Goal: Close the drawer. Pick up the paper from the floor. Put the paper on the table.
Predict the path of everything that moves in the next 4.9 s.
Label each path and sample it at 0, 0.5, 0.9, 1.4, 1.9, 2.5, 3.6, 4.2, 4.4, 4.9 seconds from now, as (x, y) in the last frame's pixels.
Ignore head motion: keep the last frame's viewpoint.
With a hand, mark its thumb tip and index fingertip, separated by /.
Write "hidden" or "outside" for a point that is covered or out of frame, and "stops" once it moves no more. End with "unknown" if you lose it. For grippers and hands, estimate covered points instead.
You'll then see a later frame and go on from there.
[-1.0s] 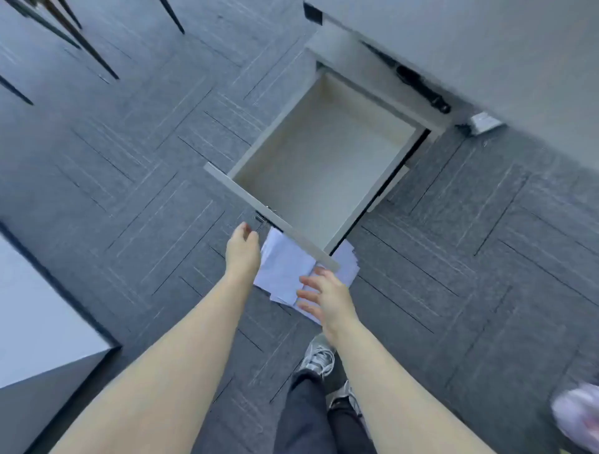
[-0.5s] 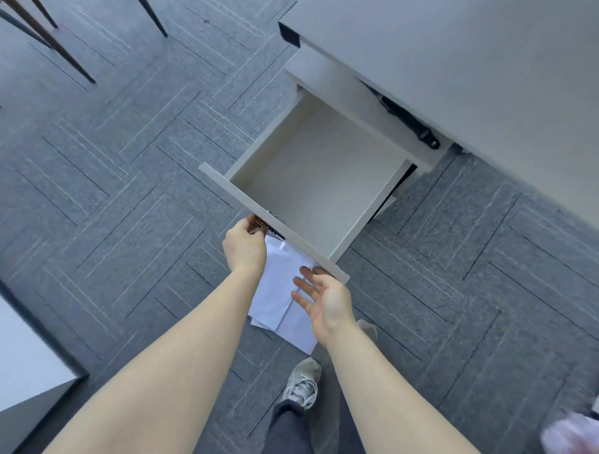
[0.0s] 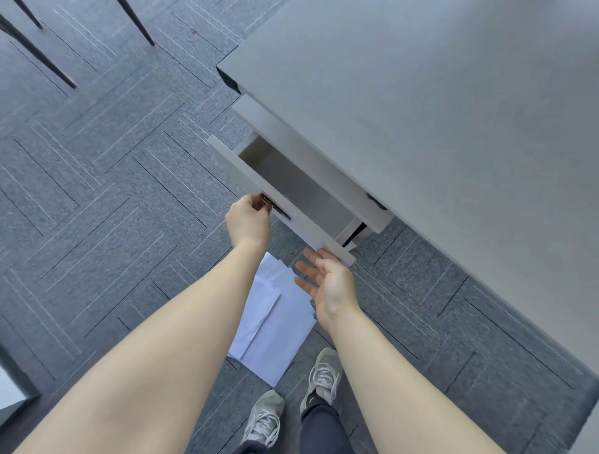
grey cabinet drawer: (281, 206) (306, 181) (306, 179) (289, 184) (289, 184) (289, 184) (289, 184) hidden hidden hidden
stack of white paper sheets: (270, 316) (270, 316) (270, 316) (270, 316) (263, 312) (263, 301) outside (403, 101) outside (472, 3)
left hand: (268, 204)/(267, 199) (295, 176)/(291, 176) (290, 173)/(287, 184) (217, 241)/(218, 260) (210, 305)/(205, 305) (236, 306)/(235, 301) outside outside outside outside
right hand: (317, 261)/(317, 247) (341, 232)/(337, 218) (339, 228)/(340, 219) (295, 271)/(306, 260) (276, 348)/(278, 350) (266, 321)/(264, 327) unknown

